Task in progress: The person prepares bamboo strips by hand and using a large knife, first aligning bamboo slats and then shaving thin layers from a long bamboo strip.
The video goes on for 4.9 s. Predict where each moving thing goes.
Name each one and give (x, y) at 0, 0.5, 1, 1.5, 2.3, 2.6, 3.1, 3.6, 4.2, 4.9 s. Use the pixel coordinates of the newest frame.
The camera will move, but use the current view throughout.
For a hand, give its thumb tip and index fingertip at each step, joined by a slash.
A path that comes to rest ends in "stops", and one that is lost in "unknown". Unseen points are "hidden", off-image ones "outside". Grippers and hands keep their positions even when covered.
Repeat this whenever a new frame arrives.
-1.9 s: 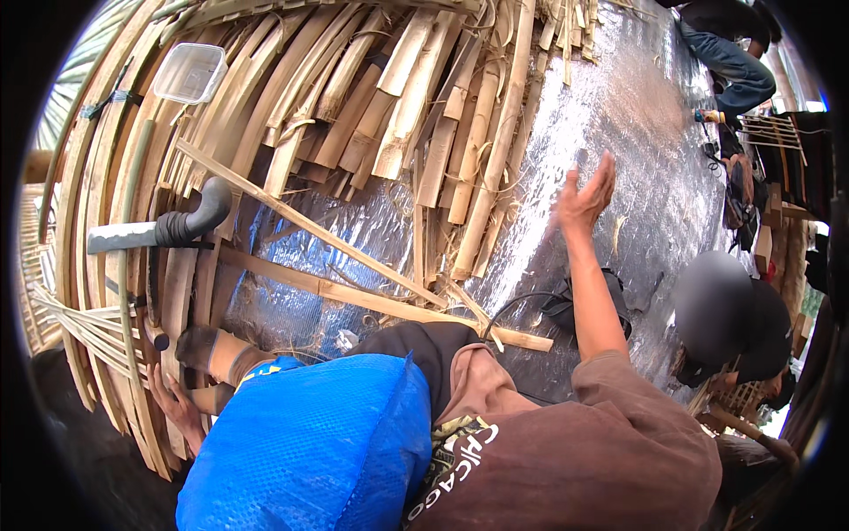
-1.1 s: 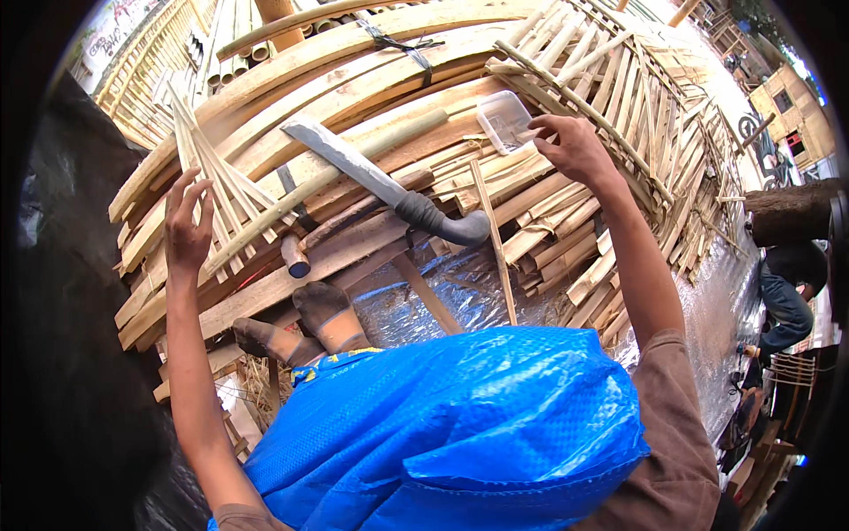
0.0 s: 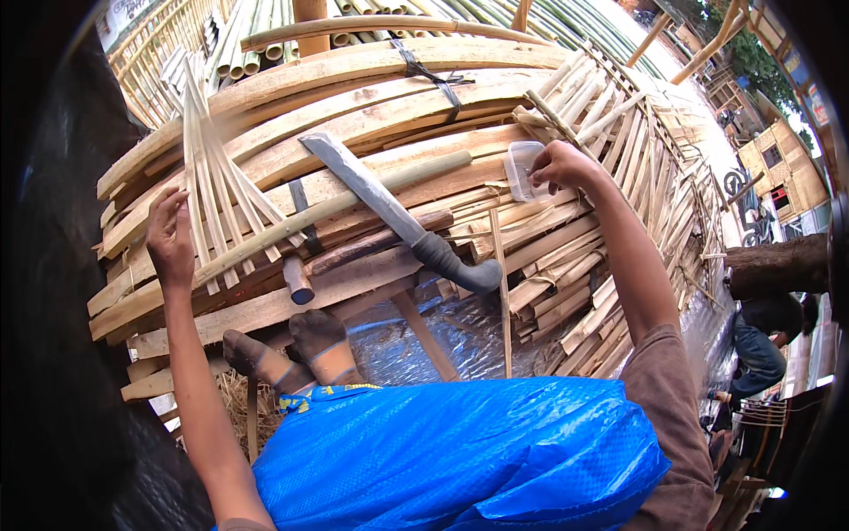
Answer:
machete with black wrapped handle: (405, 226) (405, 226) (405, 226) (405, 226) (405, 226) (405, 226) (405, 226) (405, 226) (385, 205) (398, 226)
small clear plastic container: (528, 171) (528, 172) (528, 172) (524, 173) (523, 174) (505, 186) (517, 167) stops
round green bamboo pole: (328, 208) (328, 208) (328, 208) (328, 208) (312, 217) (324, 212) stops
left hand: (180, 205)/(184, 194) (188, 210)/(192, 201) (190, 213)/(195, 204) (194, 217)/(198, 208) (263, 264)/(252, 229) (267, 266)/(259, 229) (260, 252)/(256, 224) (277, 233)/(262, 216) (276, 234)/(265, 215) (275, 241)/(265, 218)
right hand: (535, 183)/(534, 181) (531, 181)/(531, 179) (536, 169)/(539, 173) (521, 192)/(523, 185) (539, 181)/(535, 169) (512, 173)/(502, 164) (460, 255)/(460, 241) (497, 220)/(496, 203) (402, 256)/(399, 221) (427, 276)/(436, 223)

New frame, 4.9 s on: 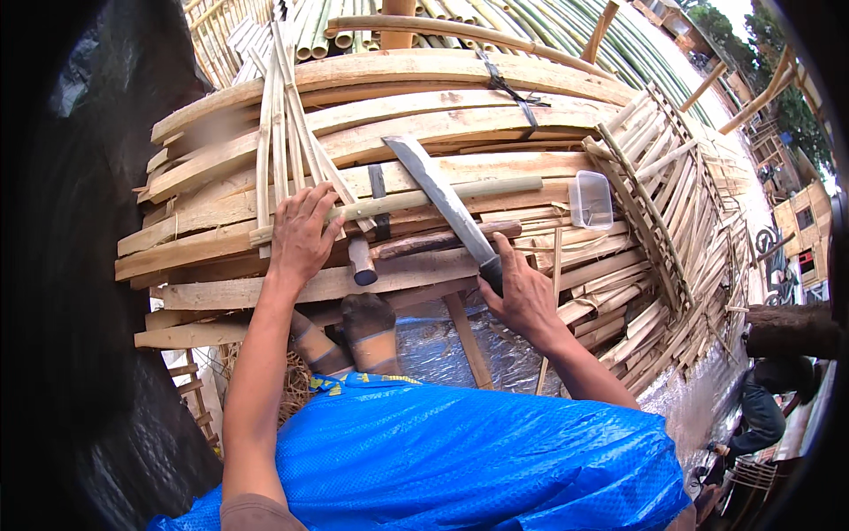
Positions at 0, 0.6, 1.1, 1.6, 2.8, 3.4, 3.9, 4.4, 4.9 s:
machete with black wrapped handle: (464, 228) (546, 147) (550, 160) stops
round green bamboo pole: (395, 203) (405, 197) (401, 201) (402, 202) (400, 217) stops
set of thin pale bamboo slats: (289, 133) (286, 130) (284, 135) (277, 134) (276, 139) (279, 144) (280, 150) stops
left hand: (339, 220)/(332, 195) (349, 221)/(337, 194) (349, 219)/(338, 199) (349, 203)/(326, 194) (330, 212)/(308, 175) (330, 211)/(321, 175) (329, 210)/(324, 182) (351, 233)/(343, 203) (366, 269)/(357, 218)
right hand: (483, 281)/(501, 232) (545, 175)/(573, 152) (463, 202)/(455, 169) (450, 191)/(452, 181) (450, 202)/(443, 197) stops

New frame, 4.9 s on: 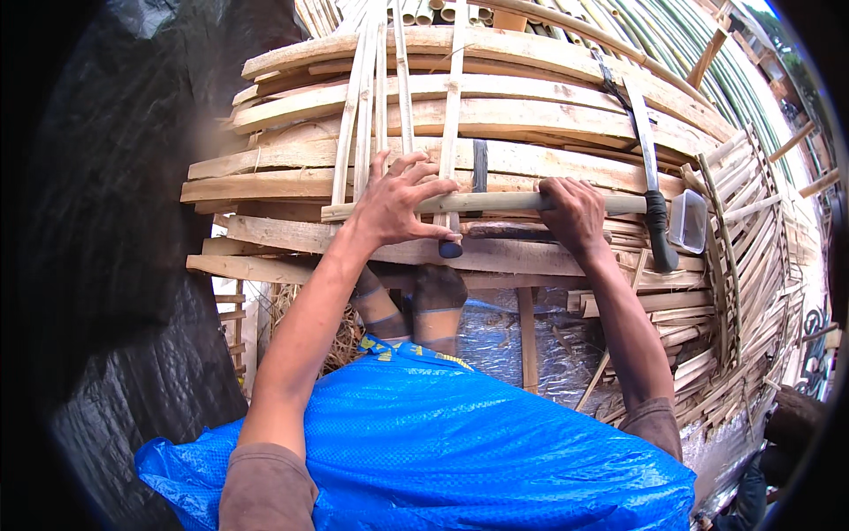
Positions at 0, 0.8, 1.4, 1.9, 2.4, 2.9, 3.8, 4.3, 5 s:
round green bamboo pole: (488, 200) (488, 197) (485, 174) (459, 168) (477, 186) (481, 169) stops
set of thin pale bamboo slats: (385, 106) (388, 101) (376, 67) (368, 68) (391, 78) (397, 82) stops
left hand: (451, 242)/(453, 189) (454, 234)/(454, 181) (441, 215)/(442, 150) (414, 203)/(416, 150) (400, 210)/(403, 162) (327, 166)/(325, 142) (260, 177)/(253, 163) (262, 174)/(256, 164) (256, 169)/(253, 156)
right hand: (545, 196)/(543, 191) (553, 193)/(550, 189) (560, 173)/(559, 166) (521, 170)/(521, 164) (572, 238)/(584, 219) (677, 424)/(682, 430) (688, 406)/(703, 410) (695, 407)/(708, 410) (709, 402)/(718, 403)

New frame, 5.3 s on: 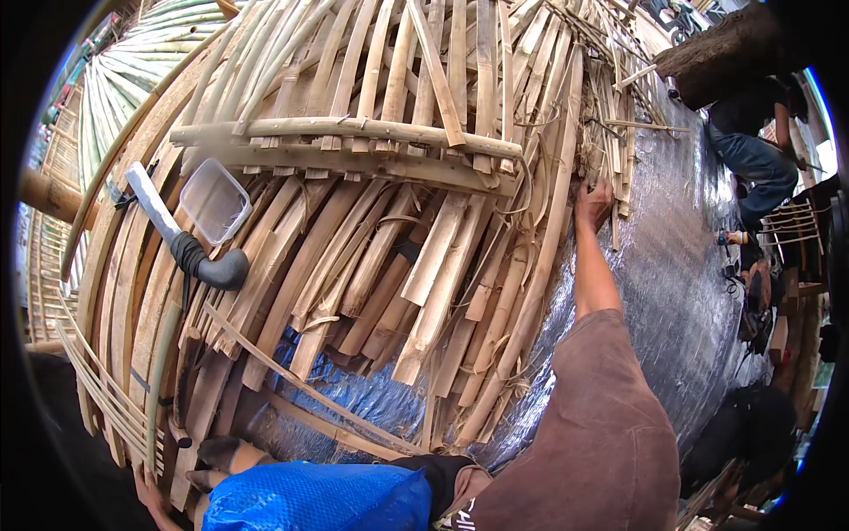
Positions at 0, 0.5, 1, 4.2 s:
long flat bamboo strip: (596, 166) (600, 175) (592, 188) hidden
right hand: (586, 176)/(596, 175) (594, 190)/(595, 193) (583, 211)/(580, 213) unknown

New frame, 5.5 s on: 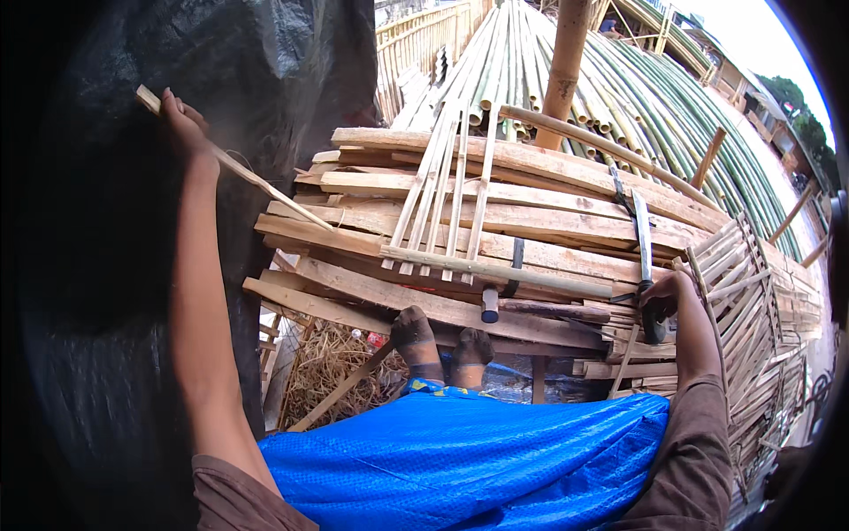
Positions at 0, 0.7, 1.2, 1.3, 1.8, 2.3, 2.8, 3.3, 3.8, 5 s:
machete with black wrapped handle: (646, 269) (671, 227) (518, 63) (435, 40) (304, 219) (292, 225) (308, 237) (288, 236) (290, 229) (316, 244)
long flat bamboo strip: (236, 166) (240, 172) (231, 171) (237, 166) (251, 160) (247, 160) (247, 168) (261, 162) (255, 165) (249, 163)
left hand: (169, 90)/(186, 111) (151, 74)/(173, 79) (161, 76)/(177, 77) (164, 77)/(181, 80) (175, 58)/(184, 66) (164, 66)/(172, 69) (169, 63)/(170, 66) (187, 53)/(199, 63) (172, 65)/(191, 72) (174, 69)/(180, 74)
right hand: (640, 305)/(655, 303) (668, 240)/(675, 248) (544, 105)/(549, 98) (468, 86)/(484, 81) (310, 292)/(324, 262) (298, 301)/(303, 269) (306, 309)/(313, 282) (301, 315)/(306, 284) (299, 306)/(305, 276) (322, 307)/(331, 287)

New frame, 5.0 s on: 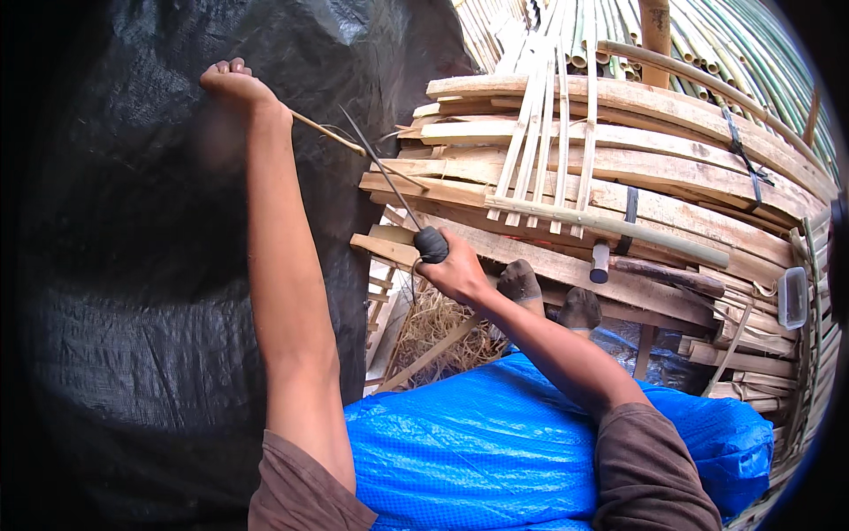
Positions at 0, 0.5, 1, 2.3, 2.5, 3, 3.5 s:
machete with black wrapped handle: (402, 202) (384, 189) (393, 193) (380, 181) (377, 179) (370, 168) (387, 177)
left hand: (222, 70)/(228, 73) (227, 66)/(233, 69) (226, 66)/(232, 70) (227, 67)/(232, 75) (231, 67)/(236, 73) (238, 57)/(240, 57) (228, 57)/(235, 54)
right hand: (420, 263)/(431, 242) (399, 258)/(407, 231) (409, 257)/(420, 235) (400, 246)/(410, 221) (399, 245)/(411, 220) (390, 238)/(399, 207) (403, 242)/(411, 221)

